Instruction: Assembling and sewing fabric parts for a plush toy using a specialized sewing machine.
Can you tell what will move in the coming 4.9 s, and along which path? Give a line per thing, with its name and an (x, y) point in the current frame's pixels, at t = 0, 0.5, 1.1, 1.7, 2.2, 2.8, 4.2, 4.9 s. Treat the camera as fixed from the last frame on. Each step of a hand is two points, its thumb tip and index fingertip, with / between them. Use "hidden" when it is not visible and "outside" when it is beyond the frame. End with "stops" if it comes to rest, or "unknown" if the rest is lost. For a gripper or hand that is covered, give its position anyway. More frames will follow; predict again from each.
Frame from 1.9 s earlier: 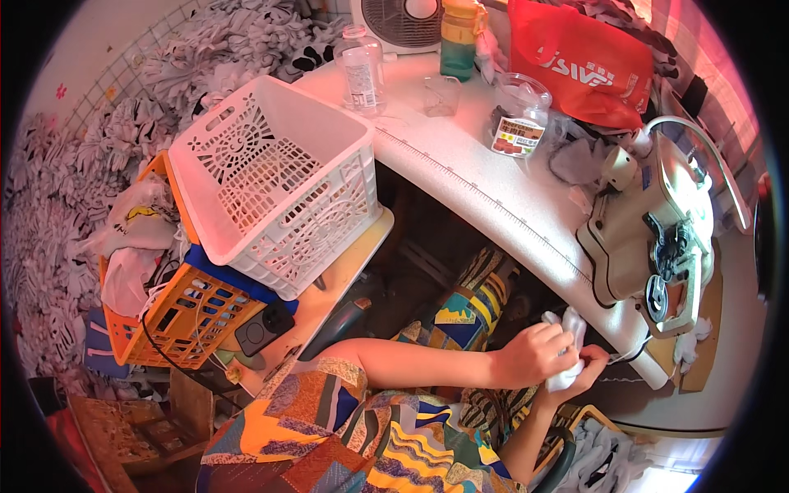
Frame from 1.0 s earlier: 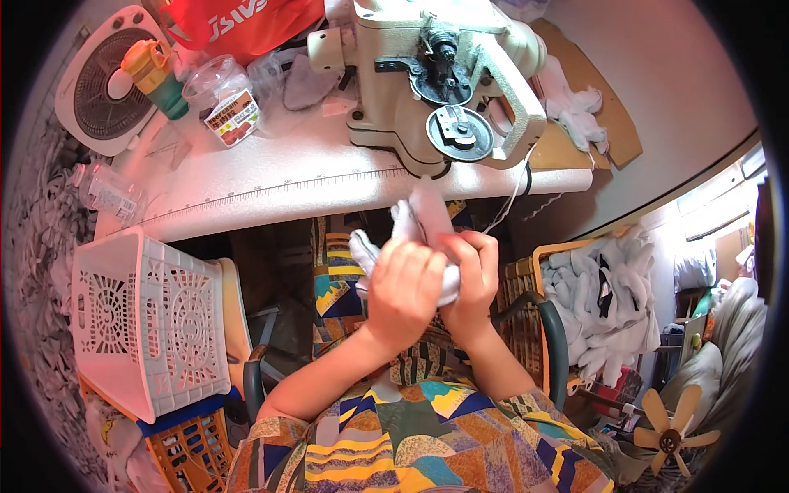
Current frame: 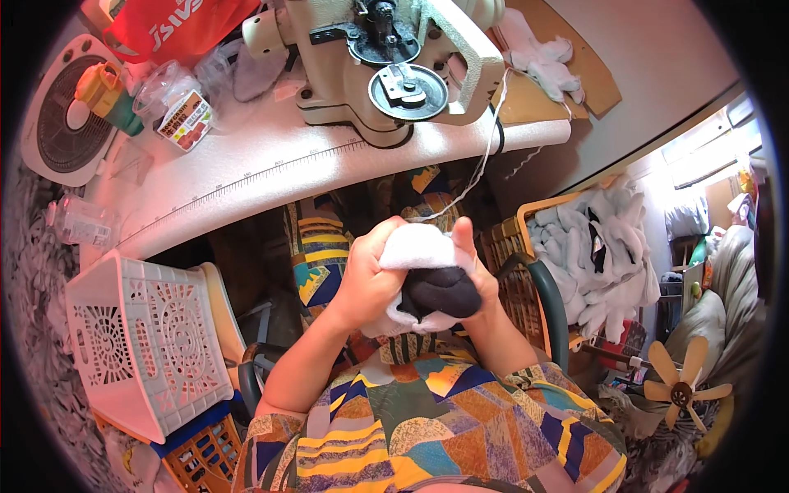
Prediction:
light grey fleece glove with black inside: (423, 279) (437, 266) (738, 282) (654, 264) (667, 254) (667, 254) hidden hidden
long white fabric strip: (483, 166) (483, 166) (483, 166) (483, 166) (483, 166) (483, 166) (277, 226) (142, 458)
left hand: (402, 259)/(415, 244) (411, 273)/(418, 256) (487, 311)/(491, 273) outside (574, 484)/(576, 488) (506, 373)/(532, 381) (245, 192)/(251, 191) outside
right hand: (471, 282)/(436, 220) (437, 266)/(440, 210) (648, 273)/(660, 249) (633, 277)/(645, 261) (662, 280)/(661, 275) (536, 67)/(544, 51) (539, 121)/(531, 118) (553, 103)/(540, 99)

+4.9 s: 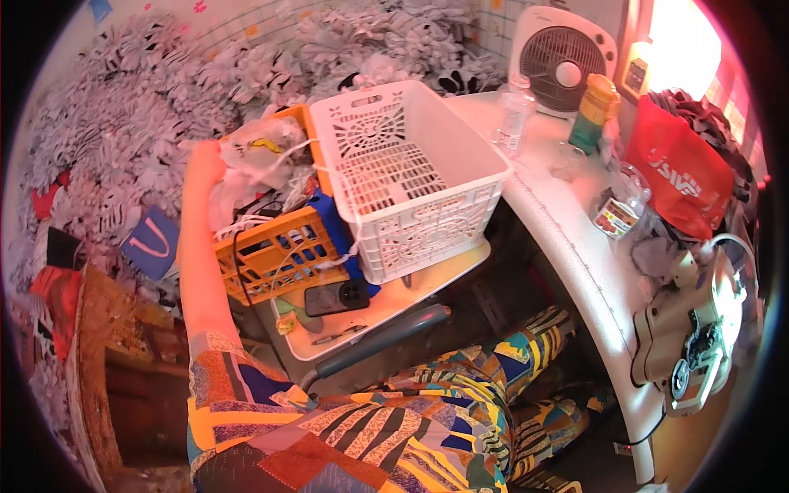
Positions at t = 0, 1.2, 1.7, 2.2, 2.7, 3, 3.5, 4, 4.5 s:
light grey fleece glove with black inside: hidden (563, 369) (565, 360) (565, 367) (571, 363) (570, 364) (568, 366) (557, 364) (557, 342)
left hand: (214, 149)/(212, 147) (552, 339)/(559, 342) (542, 355)/(543, 347) (540, 366)/(545, 357) (549, 340)/(558, 331) (549, 344)/(557, 335) (534, 374)/(555, 347) (548, 347)/(559, 325) (551, 312)/(555, 297)
right hand: (671, 455)/(670, 447) (580, 382)/(585, 376) (564, 369)/(577, 368) (572, 369)/(579, 371) (577, 379)/(593, 359) (586, 366)/(590, 353) (586, 367)/(585, 347) (581, 368)/(581, 351) (502, 402)/(532, 382)

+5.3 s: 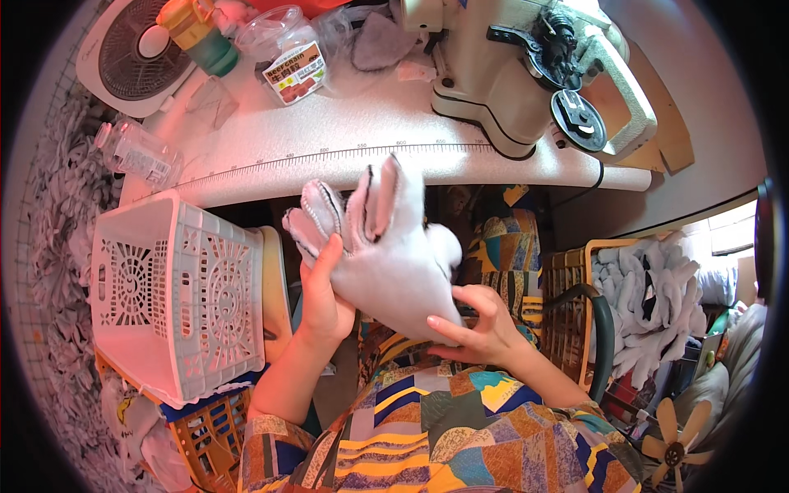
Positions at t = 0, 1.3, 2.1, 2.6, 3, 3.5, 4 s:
light grey fleece glove with black inside: (382, 256) (431, 260) (420, 241) (431, 256) (420, 285) (427, 292) (437, 263)
left hand: (333, 238)/(340, 210) (427, 290)/(431, 276) (399, 249)/(386, 232) (419, 291)/(427, 263) (394, 273)/(423, 259) (388, 261)/(418, 254) (417, 305)/(414, 243)
right hand: (445, 330)/(432, 319) (444, 280)/(445, 258) (427, 275)/(423, 262) (453, 242)/(461, 233) (432, 269)/(438, 247) (465, 255)/(459, 253) (475, 273)/(477, 193)

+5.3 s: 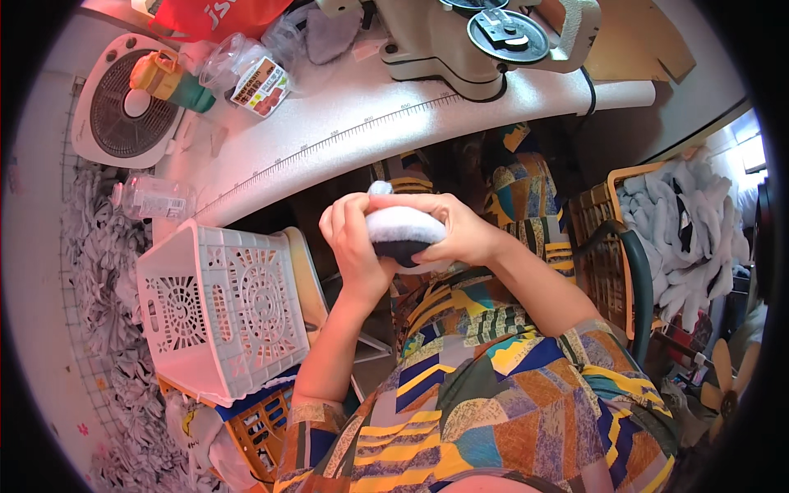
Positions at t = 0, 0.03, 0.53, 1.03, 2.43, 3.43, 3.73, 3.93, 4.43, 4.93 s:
light grey fleece glove with black inside: (404, 232) (405, 233) (408, 222) (427, 217) (412, 235) (437, 230) (447, 252) (462, 249) (431, 251) (431, 265)
left hand: (394, 230)/(380, 205) (395, 230)/(380, 204) (407, 238)/(390, 218) (431, 254)/(426, 230) (396, 240)/(388, 210) (445, 263)/(428, 250) (456, 280)/(444, 252) (463, 285)/(456, 258) (420, 234)/(413, 198) (411, 243)/(407, 224)
right hand: (409, 267)/(375, 207) (414, 271)/(373, 201) (410, 217)/(411, 170) (430, 184)/(434, 173) (416, 242)/(400, 195) (448, 221)/(438, 191) (454, 239)/(444, 219) (456, 227)/(463, 220) (426, 275)/(419, 215) (427, 289)/(405, 209)

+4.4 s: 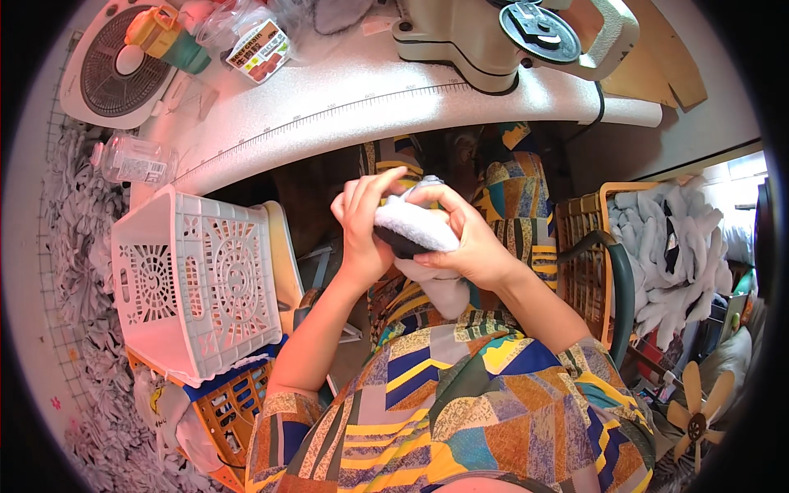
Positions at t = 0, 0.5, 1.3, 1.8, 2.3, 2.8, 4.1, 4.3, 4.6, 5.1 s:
light grey fleece glove with black inside: (419, 240) (417, 254) (448, 233) (436, 229) (437, 253) (437, 236) (448, 237) (439, 241) (442, 257) (465, 234)
left hand: (409, 220)/(406, 182) (398, 229)/(395, 209) (440, 257)/(441, 231) (421, 236)/(414, 216) (432, 221)/(426, 210) (424, 230)/(419, 217) (445, 269)/(448, 244) (423, 245)/(424, 226) (414, 237)/(424, 223) (456, 267)/(444, 246)
right hand: (413, 265)/(411, 201) (412, 280)/(396, 193) (439, 226)/(441, 196) (439, 239)/(444, 196) (459, 266)/(423, 179) (430, 226)/(435, 176) (446, 199)/(437, 158) (442, 238)/(428, 190) (474, 278)/(419, 210) (469, 206)/(466, 173)

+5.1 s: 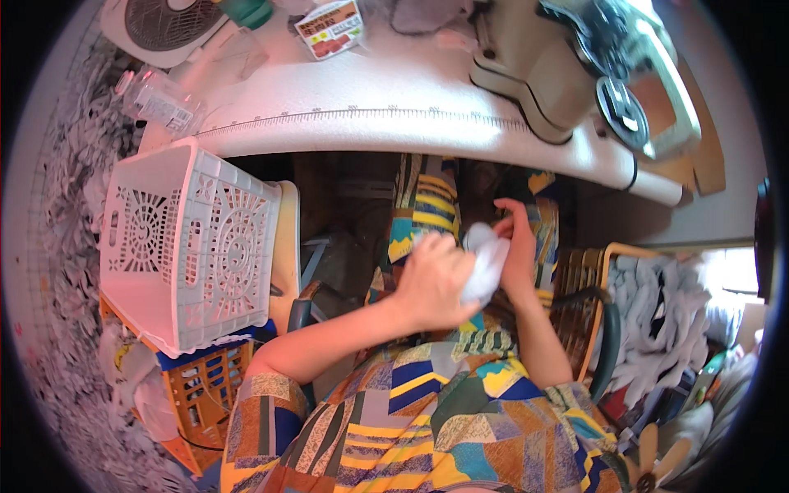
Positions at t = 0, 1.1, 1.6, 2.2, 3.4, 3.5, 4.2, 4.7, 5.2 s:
light grey fleece glove with black inside: (481, 264) (501, 272) (510, 280) (506, 282) (476, 271) (476, 271) (472, 272) (461, 270) (470, 274)
black fabric glove: hidden hidden hidden hidden hidden hidden (392, 252) (681, 152) (654, 109)
left hand: (467, 293)/(462, 271) (342, 205)/(340, 203) (345, 201)/(344, 201) (339, 194)/(336, 195) (309, 160)/(314, 157) (312, 156)/(317, 152) (381, 248)/(389, 234) (672, 164)/(674, 138) (661, 130)/(654, 85)
right hand: (488, 237)/(493, 206) (514, 244)/(504, 229) (520, 252)/(512, 240) (515, 260)/(509, 247) (496, 256)/(491, 232) (497, 255)/(491, 232) (493, 260)/(487, 234) (484, 258)/(478, 234) (483, 253)/(476, 232)

